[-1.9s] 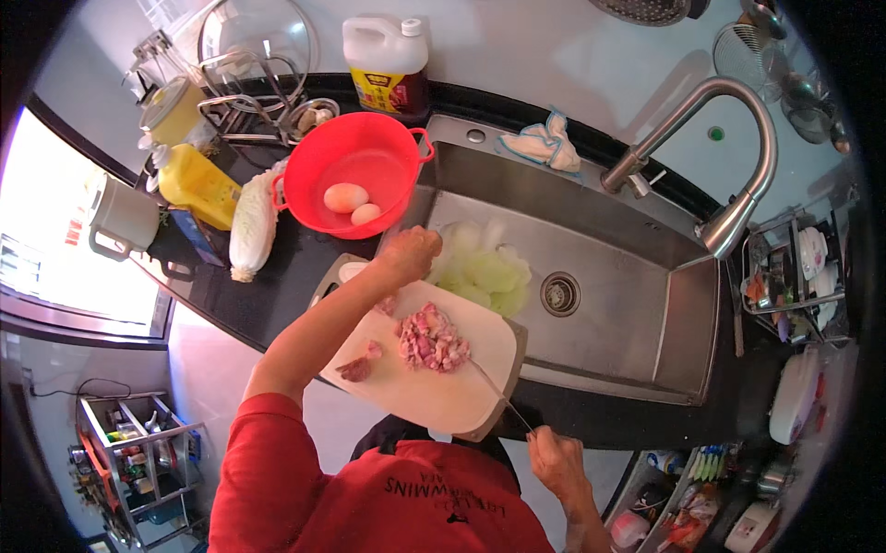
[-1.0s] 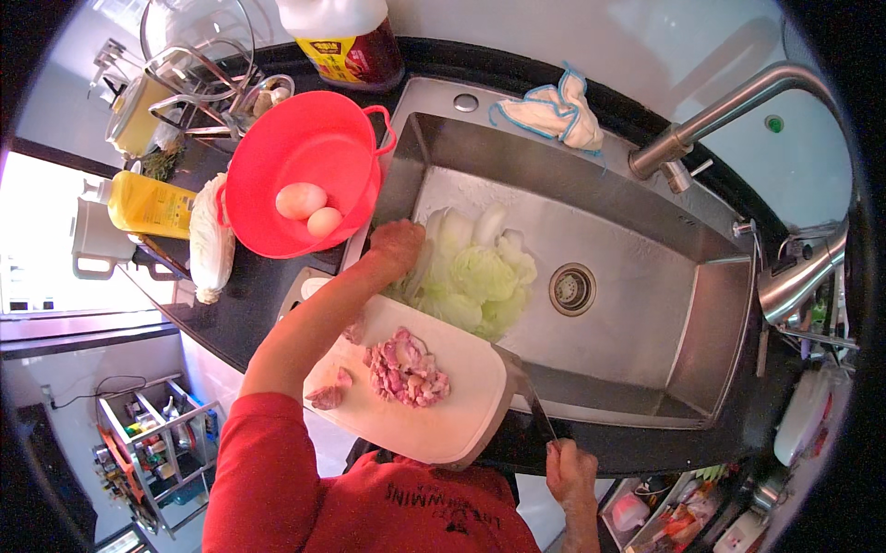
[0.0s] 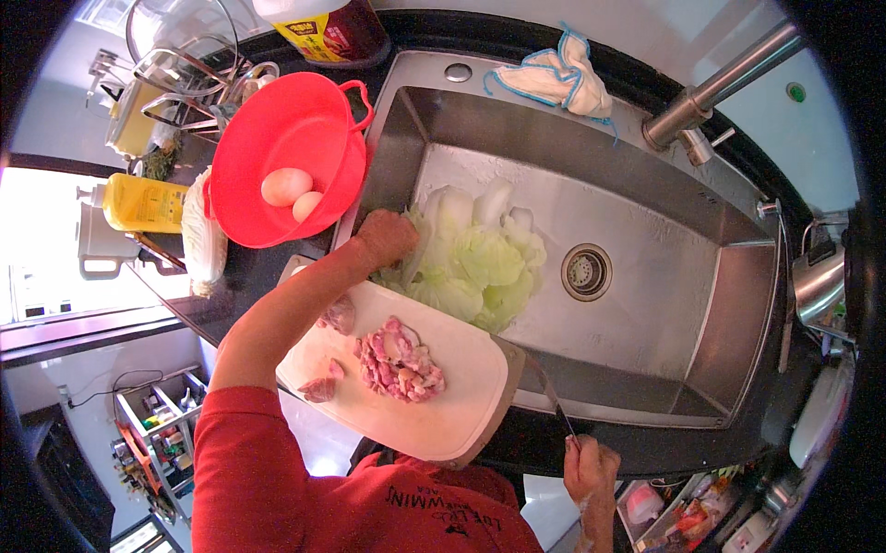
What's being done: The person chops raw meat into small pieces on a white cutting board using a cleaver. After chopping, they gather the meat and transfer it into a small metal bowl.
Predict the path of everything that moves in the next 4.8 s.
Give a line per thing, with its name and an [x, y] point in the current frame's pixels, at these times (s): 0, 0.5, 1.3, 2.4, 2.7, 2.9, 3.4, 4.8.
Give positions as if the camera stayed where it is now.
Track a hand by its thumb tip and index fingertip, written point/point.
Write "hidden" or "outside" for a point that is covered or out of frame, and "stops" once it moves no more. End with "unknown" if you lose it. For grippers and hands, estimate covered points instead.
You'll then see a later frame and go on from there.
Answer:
steel cleaver with dark handle: [554, 400] [566, 397] [480, 418] [404, 413] [386, 403] [376, 394] [336, 366] [368, 381]
smaller chunk of raw meat: [318, 390] [318, 390] [320, 389] hidden hidden hidden hidden [386, 414]
left hand: [394, 251]/[394, 244] [415, 247]/[411, 236] [340, 389]/[322, 370] [360, 385]/[347, 380] [358, 384]/[349, 380] [360, 385]/[349, 382] [355, 380]/[340, 378] [364, 396]/[346, 393]
right hand: [570, 445]/[576, 446] [581, 443]/[589, 446] [517, 458]/[527, 462] [439, 444]/[444, 448] [430, 444]/[433, 447] [419, 437]/[423, 440] [385, 401]/[384, 402] [414, 426]/[416, 426]

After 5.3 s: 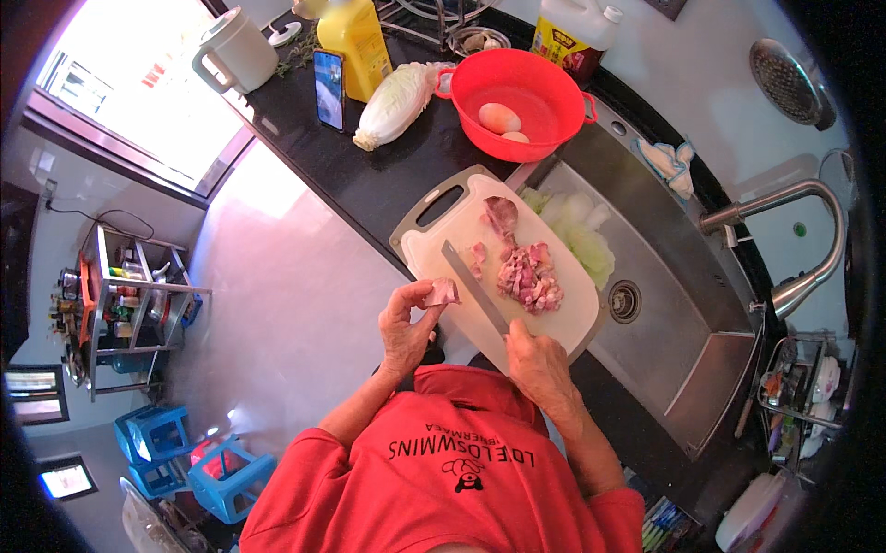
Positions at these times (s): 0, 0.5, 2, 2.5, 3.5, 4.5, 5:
steel cleaver with dark handle: [482, 297] [501, 297] [498, 304] [471, 301] [488, 306] [478, 299] [472, 299]
smaller chunk of raw meat: [442, 293] [460, 282] [458, 274] [452, 285] [455, 276] [448, 283] hidden
left hand: [442, 306]/[430, 291] [452, 294]/[465, 273] [454, 285]/[452, 281] [458, 294]/[453, 282] [454, 285]/[454, 280] stops
right hand: [507, 338]/[518, 336] [526, 341]/[536, 343] [522, 352]/[527, 353] [503, 349]/[509, 349] [518, 354]/[523, 355] [510, 347]/[514, 348] [507, 347]/[512, 348]

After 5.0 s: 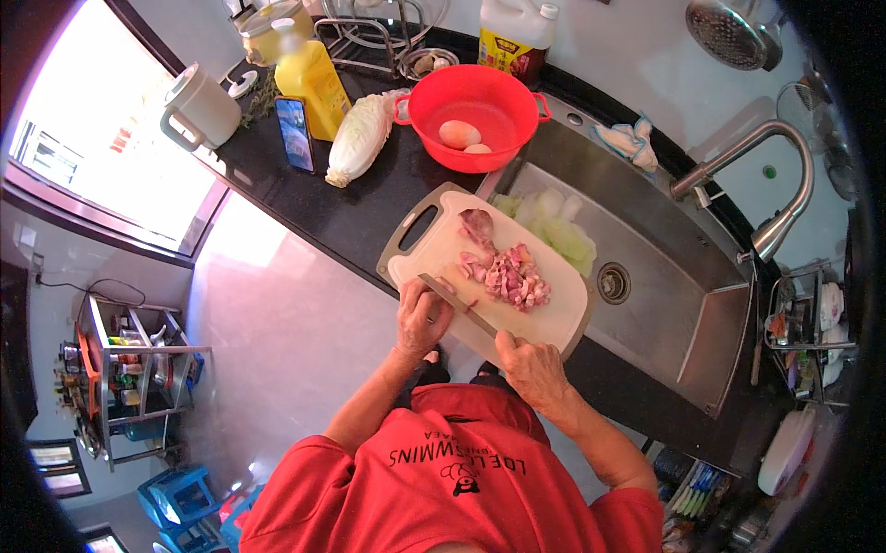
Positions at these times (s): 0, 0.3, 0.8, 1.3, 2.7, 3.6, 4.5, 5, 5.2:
steel cleaver with dark handle: [465, 310] [452, 301] [434, 277] [483, 292] [477, 313] [452, 298] [490, 313] [474, 310] [476, 312]
right hand: [507, 348]/[512, 348] [489, 342]/[497, 343] [464, 325]/[471, 317] [516, 335]/[520, 333] [514, 353]/[516, 344] [487, 332]/[491, 330] [526, 347]/[529, 339] [517, 347]/[518, 339] [519, 347]/[520, 341]

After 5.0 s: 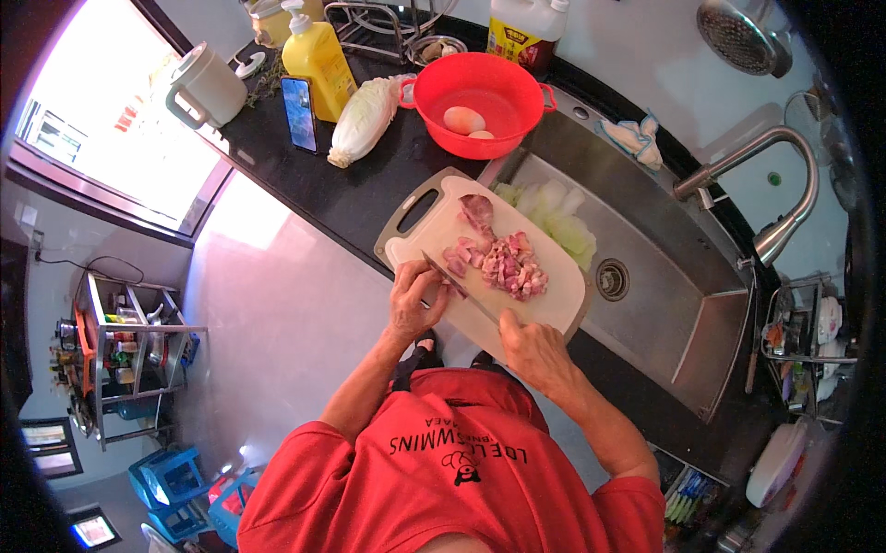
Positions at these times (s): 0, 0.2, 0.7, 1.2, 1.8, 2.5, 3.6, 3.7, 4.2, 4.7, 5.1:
steel cleaver with dark handle: [469, 296] [472, 298] [449, 276] [446, 272] [461, 279] [479, 251] [579, 312] [582, 314] [598, 319] [589, 316] [558, 314]
left hand: [442, 285]/[441, 277] [441, 286]/[441, 277] [440, 287]/[439, 279] [441, 288]/[440, 280] [425, 264]/[418, 265] [433, 248]/[440, 229] [469, 268]/[475, 249] [467, 263]/[470, 249] [498, 316]/[503, 298] [478, 282]/[476, 275] [474, 211]/[478, 186]
right hand: [511, 336]/[512, 327] [513, 336]/[515, 330] [490, 316]/[492, 309] [479, 312]/[484, 306] [490, 310]/[499, 304] [491, 282]/[488, 282] [569, 354]/[564, 355] [571, 356]/[567, 358] [588, 363]/[583, 362] [584, 359]/[579, 358] [562, 359]/[565, 361]

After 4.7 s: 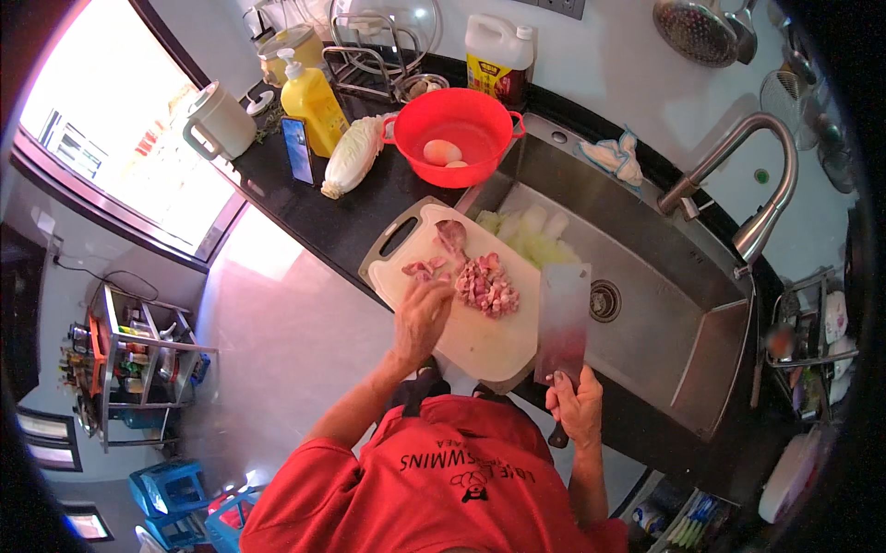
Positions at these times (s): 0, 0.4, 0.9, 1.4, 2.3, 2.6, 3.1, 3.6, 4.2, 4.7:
steel cleaver with dark handle: [562, 332] [530, 331] [431, 317] [429, 270] [442, 304] [442, 307] [414, 274] [438, 293] [453, 296] [446, 297]
larger chunk of raw meat: [451, 236] [455, 236] [427, 215] [375, 271] [415, 292] [415, 292] [414, 291] [413, 291] [412, 288] [421, 296]
left hand: [453, 303]/[450, 295] [451, 236]/[454, 213] [429, 219]/[429, 210] [369, 263]/[376, 261] [422, 302]/[423, 288] [424, 305]/[425, 292] [425, 305]/[423, 295] [419, 293]/[418, 283] [430, 288]/[420, 279] [426, 306]/[421, 291]
right hand: [558, 375]/[554, 374] [535, 375]/[539, 377] [470, 352]/[470, 351] [445, 314]/[453, 311] [479, 349]/[482, 344] [478, 351]/[483, 345] [450, 317]/[450, 314] [469, 336]/[475, 332] [477, 336]/[484, 335] [479, 340]/[484, 335]

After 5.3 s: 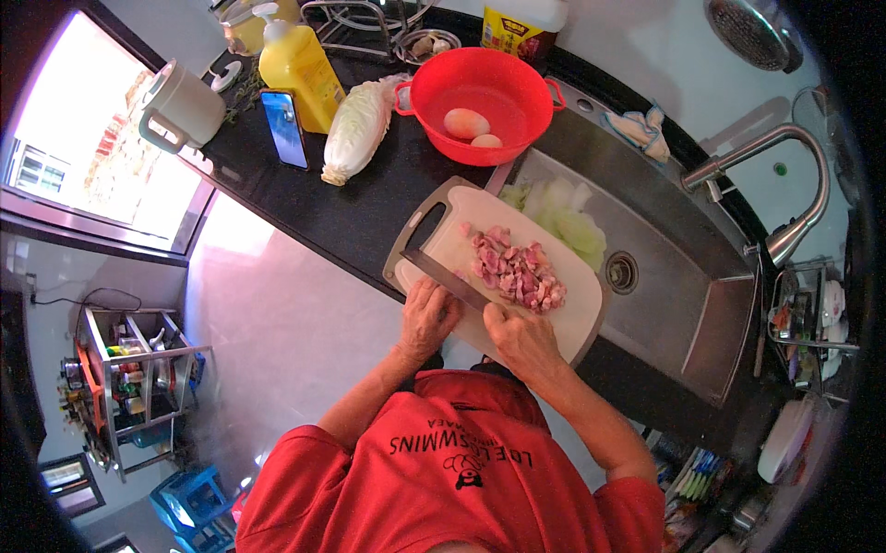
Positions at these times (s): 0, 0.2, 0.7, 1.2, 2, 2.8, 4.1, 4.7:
steel cleaver with dark handle: [453, 283] [423, 258] [488, 287] [466, 296] [480, 292] [451, 286] [479, 299] [441, 266]
right hand: [499, 321]/[503, 320] [467, 295]/[474, 293] [528, 331]/[532, 329] [511, 334]/[516, 331] [525, 327]/[527, 323] [496, 325]/[502, 325] [520, 340]/[525, 340] [482, 305]/[486, 304]

